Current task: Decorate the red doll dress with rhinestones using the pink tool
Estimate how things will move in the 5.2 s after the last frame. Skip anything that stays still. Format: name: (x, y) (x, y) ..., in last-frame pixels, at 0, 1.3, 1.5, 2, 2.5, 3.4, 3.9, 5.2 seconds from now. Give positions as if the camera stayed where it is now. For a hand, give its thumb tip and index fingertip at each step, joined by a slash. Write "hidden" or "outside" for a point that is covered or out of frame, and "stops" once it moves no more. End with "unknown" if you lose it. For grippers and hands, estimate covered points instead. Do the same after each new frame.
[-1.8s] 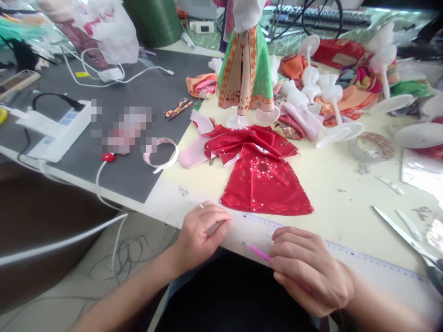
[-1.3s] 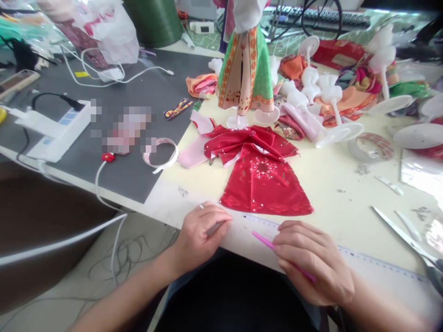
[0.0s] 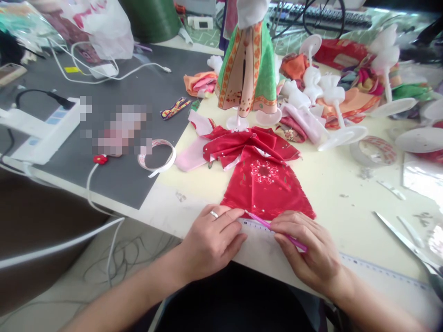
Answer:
pink rhinestone picker pen: (275, 231) (276, 229) (284, 233) (291, 237) (286, 240) (282, 245) (285, 248) (267, 229)
left hand: (241, 235)/(242, 231) (243, 235)/(249, 215) (243, 235)/(250, 216) (237, 233)/(247, 207) (242, 233)/(252, 204) (242, 222)/(245, 194) (245, 222)/(245, 189) (245, 224)/(247, 187)
right hand: (277, 234)/(272, 230) (281, 236)/(273, 232) (289, 236)/(279, 233) (293, 241)/(287, 238) (286, 245)/(280, 240) (291, 256)/(282, 255) (296, 257)/(287, 258) (274, 233)/(261, 224)

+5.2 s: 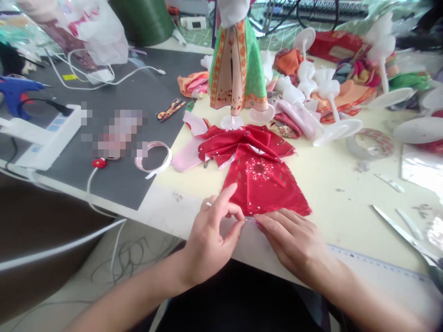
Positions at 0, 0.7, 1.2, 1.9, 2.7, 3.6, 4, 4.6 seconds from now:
left hand: (238, 221)/(237, 185) (251, 230)/(245, 187) (254, 227)/(249, 186) (249, 210)/(230, 174) (235, 209)/(248, 188) (235, 223)/(254, 209) (234, 219)/(248, 200) (234, 220)/(248, 202)
right hand: (268, 229)/(255, 220) (266, 232)/(259, 227) (267, 231)/(263, 228) (271, 230)/(267, 228) stops

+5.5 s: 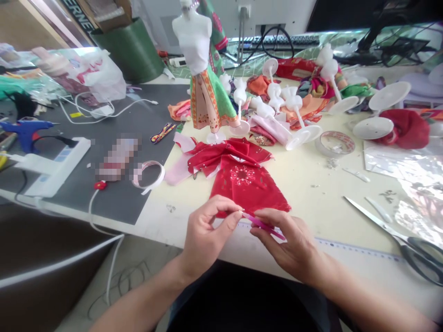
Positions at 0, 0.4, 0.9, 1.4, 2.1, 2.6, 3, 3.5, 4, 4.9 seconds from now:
pink rhinestone picker pen: (264, 226) (259, 219) (259, 220) (267, 213) (330, 185) (327, 175) (297, 184) (295, 183) (291, 190) (286, 189)
left hand: (240, 214)/(243, 213) (237, 213)/(242, 214) (243, 214)/(242, 216) (251, 221)/(251, 213) (241, 227)/(252, 222) (275, 202)/(279, 196) (282, 187)/(282, 187) (279, 184)/(278, 187) (274, 189)/(273, 191) (278, 188)/(276, 189)
right hand: (255, 231)/(256, 217) (262, 225)/(261, 221) (263, 224)/(262, 224) (273, 222)/(268, 216) (324, 186)/(324, 191) (313, 179)/(313, 187) (281, 187)/(278, 189) (279, 185)/(274, 185) (278, 190)/(272, 189) (278, 189)/(276, 190)

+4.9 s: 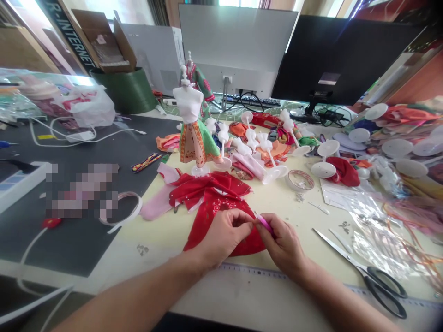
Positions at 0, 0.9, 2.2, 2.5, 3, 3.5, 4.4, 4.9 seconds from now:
pink rhinestone picker pen: (264, 223) (272, 209) (267, 216) (268, 223) (267, 223) (260, 229) (257, 236) (255, 241)
left hand: (257, 222)/(256, 224) (251, 217)/(252, 218) (247, 212)/(242, 203) (243, 209)/(239, 199) (245, 210)/(242, 200) (234, 201)/(232, 194) (256, 305)/(259, 293) (270, 317)/(266, 293)
right hand: (258, 223)/(256, 224) (264, 215)/(256, 216) (270, 221)/(267, 222) (269, 228)/(264, 224) (270, 227)/(264, 223) (267, 234)/(259, 230) (265, 241)/(258, 238) (263, 243)/(257, 240)

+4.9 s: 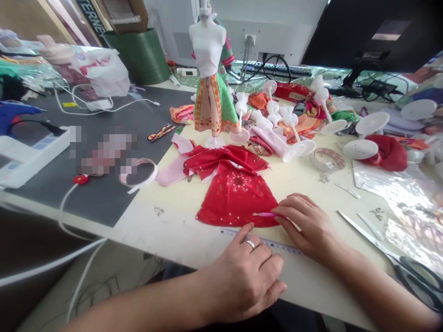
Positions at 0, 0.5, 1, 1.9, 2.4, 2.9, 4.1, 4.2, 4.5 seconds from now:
left hand: (283, 284)/(279, 263) (282, 284)/(279, 261) (281, 281)/(279, 260) (279, 276)/(276, 262) stops
right hand: (280, 218)/(273, 214) (280, 218)/(271, 214) (279, 217)/(271, 213) (284, 224)/(277, 223) (281, 222)/(274, 221) (279, 219)/(272, 217) (275, 219)/(267, 216) (278, 218)/(270, 217) (279, 218)/(273, 220)

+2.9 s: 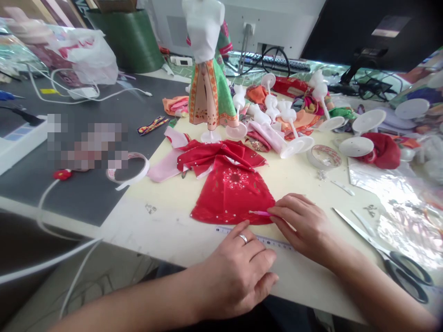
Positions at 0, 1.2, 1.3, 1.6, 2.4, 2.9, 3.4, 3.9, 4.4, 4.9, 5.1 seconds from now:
pink rhinestone picker pen: (266, 214) (263, 214) (265, 214) (266, 214) (269, 213) (269, 220) (271, 223) (272, 222) (273, 219) (270, 216) (270, 215)
left hand: (275, 276)/(273, 261) (275, 275)/(272, 260) (275, 274)/(273, 261) (274, 275)/(273, 262) (270, 268)/(276, 253) (246, 222)/(247, 203) (246, 221)/(248, 203) (245, 210)/(258, 195) (253, 205)/(264, 194) stops
right hand: (276, 217)/(269, 215) (272, 216)/(264, 213) (275, 216)/(267, 215) (277, 216)/(270, 218) (281, 216)/(273, 214) (280, 223)/(272, 223) (280, 226)/(273, 224) (281, 227)/(275, 225) (283, 221)/(276, 222) (278, 218)/(273, 219) (278, 217)/(273, 219)

